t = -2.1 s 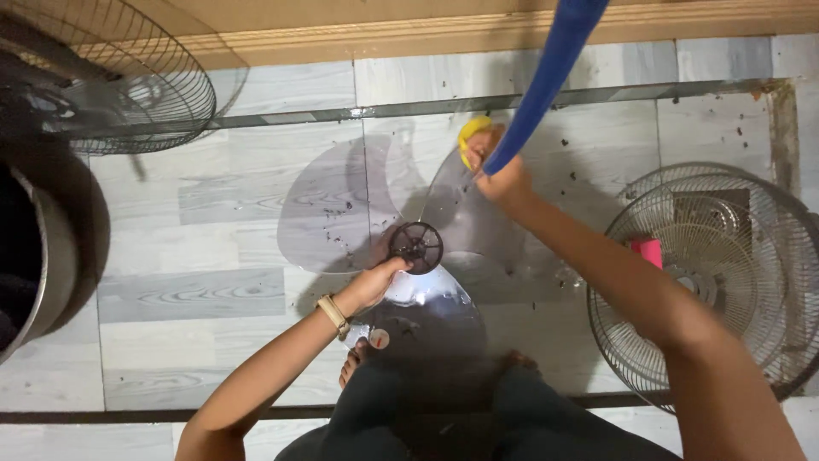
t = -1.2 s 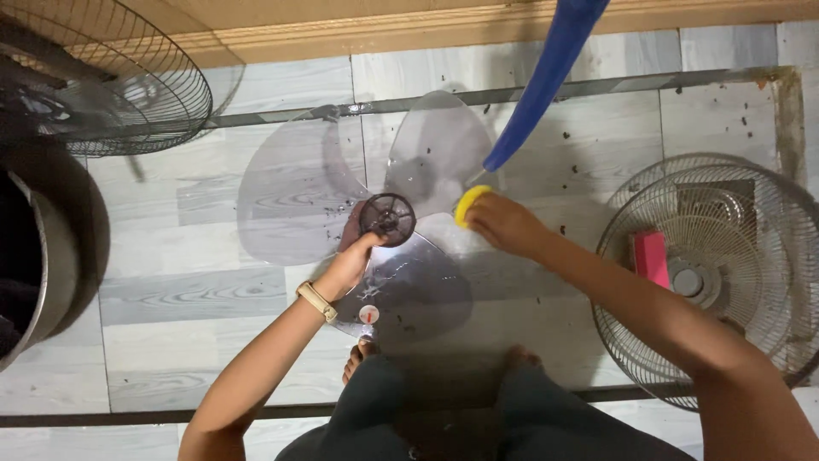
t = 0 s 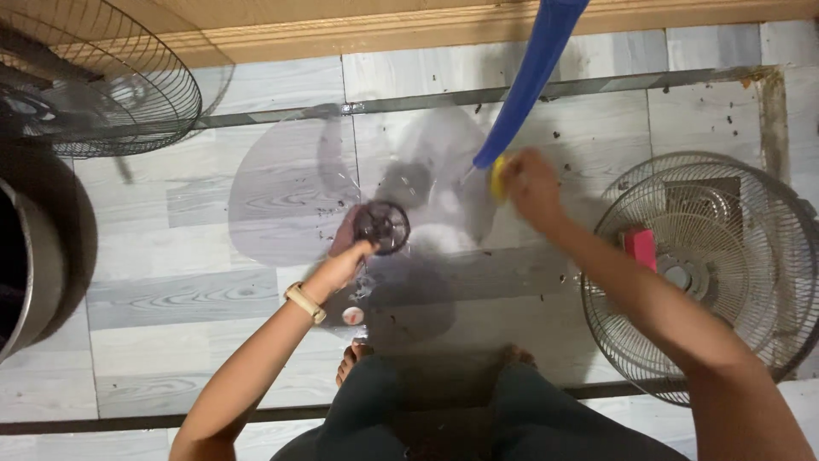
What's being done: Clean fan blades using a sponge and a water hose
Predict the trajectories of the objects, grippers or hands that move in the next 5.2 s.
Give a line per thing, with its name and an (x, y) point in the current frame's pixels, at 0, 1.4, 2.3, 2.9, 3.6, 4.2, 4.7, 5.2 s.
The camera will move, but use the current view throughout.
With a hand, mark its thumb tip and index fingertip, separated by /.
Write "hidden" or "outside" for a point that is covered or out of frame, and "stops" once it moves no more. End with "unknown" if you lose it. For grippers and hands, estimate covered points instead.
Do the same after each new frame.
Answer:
translucent three-blade fan propeller: (381, 227) (401, 224) (417, 233) (411, 235) (420, 253) (406, 247) (387, 217) (388, 230)
round yellow sponge: (500, 177) (499, 188) (515, 182) (449, 194) (459, 156) (439, 147) (426, 205) (467, 151)
left hand: (381, 246)/(372, 205) (406, 231)/(407, 231) (404, 240)/(409, 246) (401, 248)/(401, 242) (406, 266)/(407, 254) (394, 259)/(396, 246) (385, 230)/(391, 218) (373, 246)/(375, 220)
right hand: (507, 172)/(509, 166) (506, 157)/(499, 162) (520, 155)/(516, 158) (454, 215)/(447, 198) (470, 186)/(449, 172) (465, 139)/(449, 143) (436, 235)/(420, 227) (489, 185)/(472, 170)

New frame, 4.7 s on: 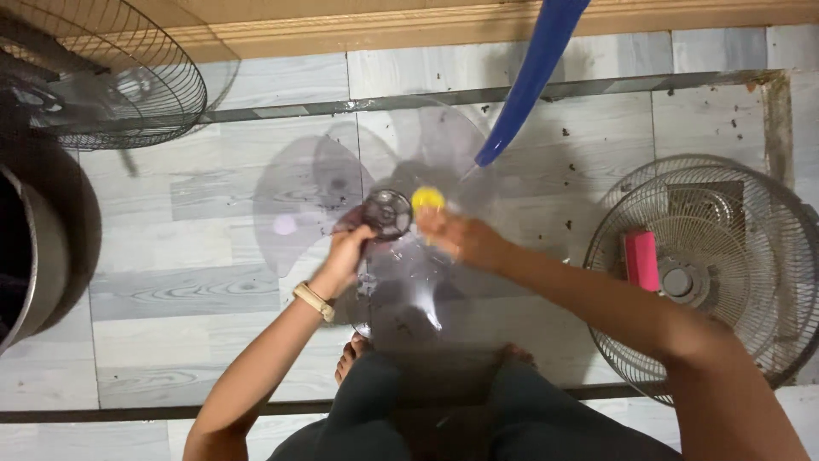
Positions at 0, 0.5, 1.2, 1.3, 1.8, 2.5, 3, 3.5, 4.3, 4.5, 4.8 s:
translucent three-blade fan propeller: (388, 214) (389, 227) (362, 221) (358, 227) (369, 219) (363, 230) (358, 238) (361, 235) (395, 237) (400, 243) (388, 246)
round yellow sponge: (427, 202) (469, 148) (491, 184) (524, 154) (475, 191) (475, 204) (493, 187) (492, 203) (427, 204) (421, 232) (449, 217)
left hand: (386, 227)/(391, 215) (373, 242)/(377, 216) (350, 239)/(350, 213) (346, 243)/(347, 216) (358, 235)/(357, 214) (353, 249)/(354, 216) (344, 254)/(350, 226) (347, 251)/(356, 222) (377, 246)/(391, 217) (380, 251)/(396, 229) (366, 257)/(378, 241)
right hand: (437, 232)/(421, 225) (491, 183)/(474, 167) (508, 201)/(494, 186) (542, 170)/(535, 155) (515, 185)/(496, 185) (479, 202)/(478, 192) (509, 173)/(495, 178) (482, 199)/(485, 192) (438, 200)/(431, 193) (425, 226)/(412, 222) (444, 223)/(443, 218)

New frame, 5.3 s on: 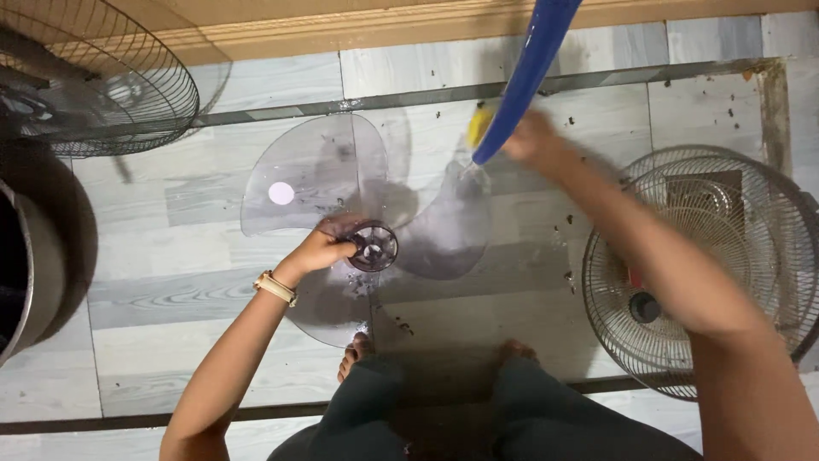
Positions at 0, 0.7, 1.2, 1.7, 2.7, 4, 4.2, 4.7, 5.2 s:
translucent three-blade fan propeller: (371, 246) (358, 233) (345, 200) (333, 183) (399, 194) (356, 239) (342, 232) (345, 214) (399, 222)
round yellow sponge: (480, 127) (476, 185) (459, 247) (474, 193) (509, 160) (464, 183) (466, 193) (459, 237) (424, 202)
left hand: (354, 251)/(373, 229) (340, 244)/(349, 209) (331, 219)/(330, 184) (330, 198)/(315, 179) (279, 248)/(286, 240) (349, 223)/(337, 238) (331, 216)/(327, 233) (333, 200)/(330, 214) (401, 209)/(369, 233)
right hand: (482, 138)/(483, 128) (482, 182)/(478, 186) (464, 244)/(459, 242) (482, 179)/(474, 187) (506, 157)/(509, 152) (467, 182)/(464, 180) (467, 196)/(465, 193) (463, 245)/(459, 233) (429, 203)/(426, 202)

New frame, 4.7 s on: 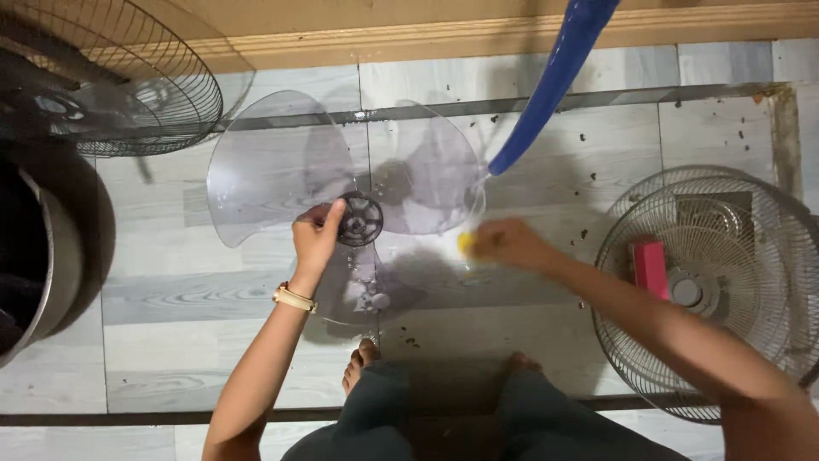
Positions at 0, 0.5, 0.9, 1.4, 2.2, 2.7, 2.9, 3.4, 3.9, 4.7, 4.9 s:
translucent three-blade fan propeller: (356, 219) (410, 228) (401, 233) (441, 212) (442, 205) (434, 198) (438, 208) (440, 189) (438, 179) (456, 189) (455, 185)
round yellow sponge: (468, 245) (434, 209) (475, 167) (477, 177) (464, 187) (468, 190) (462, 200) (464, 199) (493, 191) (463, 217) (468, 204)
left hand: (345, 205)/(341, 218) (412, 215)/(380, 238) (406, 221)/(374, 241) (431, 208)/(426, 210) (434, 200)/(426, 208) (424, 198)/(423, 199) (432, 204)/(429, 202) (432, 187)/(433, 183) (428, 178)/(431, 174) (437, 190)/(437, 185) (449, 190)/(444, 186)
right hand: (472, 252)/(468, 240) (440, 211)/(437, 209) (484, 169)/(482, 167) (476, 178)/(479, 169) (471, 203)/(466, 195) (470, 194)/(470, 193) (468, 208)/(464, 202) (471, 204)/(463, 198) (487, 188)/(499, 180) (461, 217)/(465, 200) (467, 217)/(470, 202)

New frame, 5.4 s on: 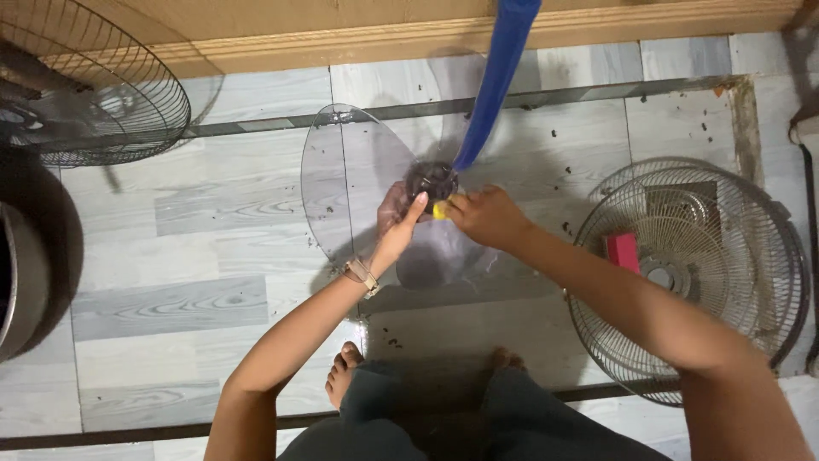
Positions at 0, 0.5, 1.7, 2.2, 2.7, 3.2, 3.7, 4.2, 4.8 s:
translucent three-blade fan propeller: (431, 187) (428, 182) (445, 218) (432, 208) (436, 211) (439, 198) (450, 197) (453, 188) (437, 199)
round yellow sponge: (443, 209) (478, 192) (454, 194) (460, 175) (442, 189) (446, 177) (511, 136) (454, 176) (439, 196)
left hand: (421, 190)/(420, 186) (431, 178)/(424, 174) (443, 218)/(441, 207) (420, 213)/(422, 200) (422, 211)/(426, 202) (435, 204)/(432, 183) (425, 179)/(429, 182) (433, 164)/(442, 182) (433, 178)/(433, 185)
right hand: (455, 211)/(447, 205) (486, 183)/(484, 189) (464, 210)/(452, 203) (465, 173)/(468, 186) (459, 207)/(441, 193) (463, 174)/(468, 185) (515, 128)/(510, 125) (464, 183)/(455, 172) (429, 196)/(432, 187)

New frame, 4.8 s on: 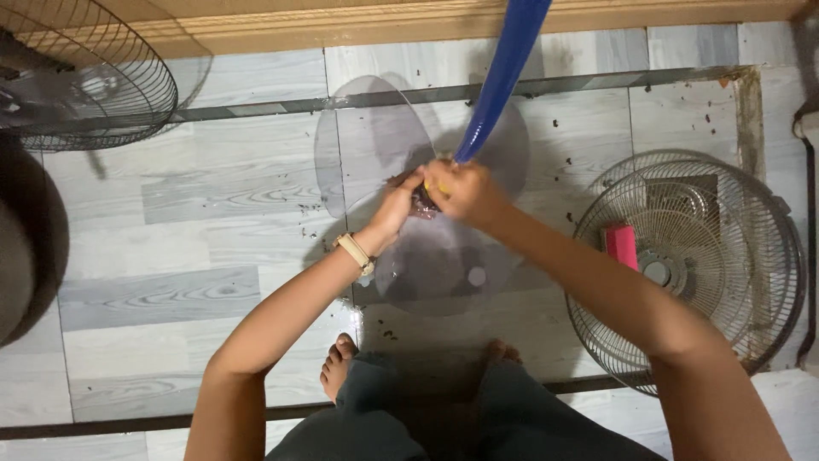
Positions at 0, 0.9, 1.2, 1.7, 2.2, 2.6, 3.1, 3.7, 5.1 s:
translucent three-blade fan propeller: (435, 190) (432, 211) (425, 191) (443, 176) (441, 180) (439, 176) (450, 188) (447, 192) (451, 184)
round yellow sponge: (438, 187) (438, 234) (424, 207) (496, 166) (480, 168) (501, 200) (477, 214) (483, 210) (452, 196)
left hand: (431, 168)/(432, 176) (429, 191)/(430, 204) (414, 172)/(416, 178) (420, 161)/(422, 155) (433, 182)/(427, 162) (411, 192)/(419, 173) (436, 210)/(445, 202) (443, 216)/(427, 158) (437, 172)/(442, 153)
right hand: (427, 187)/(431, 178) (423, 217)/(431, 217) (426, 205)/(424, 205) (495, 166)/(505, 157) (483, 167)/(478, 160) (501, 159)/(481, 189) (449, 229)/(454, 210) (455, 227)/(455, 207) (462, 203)/(463, 187)

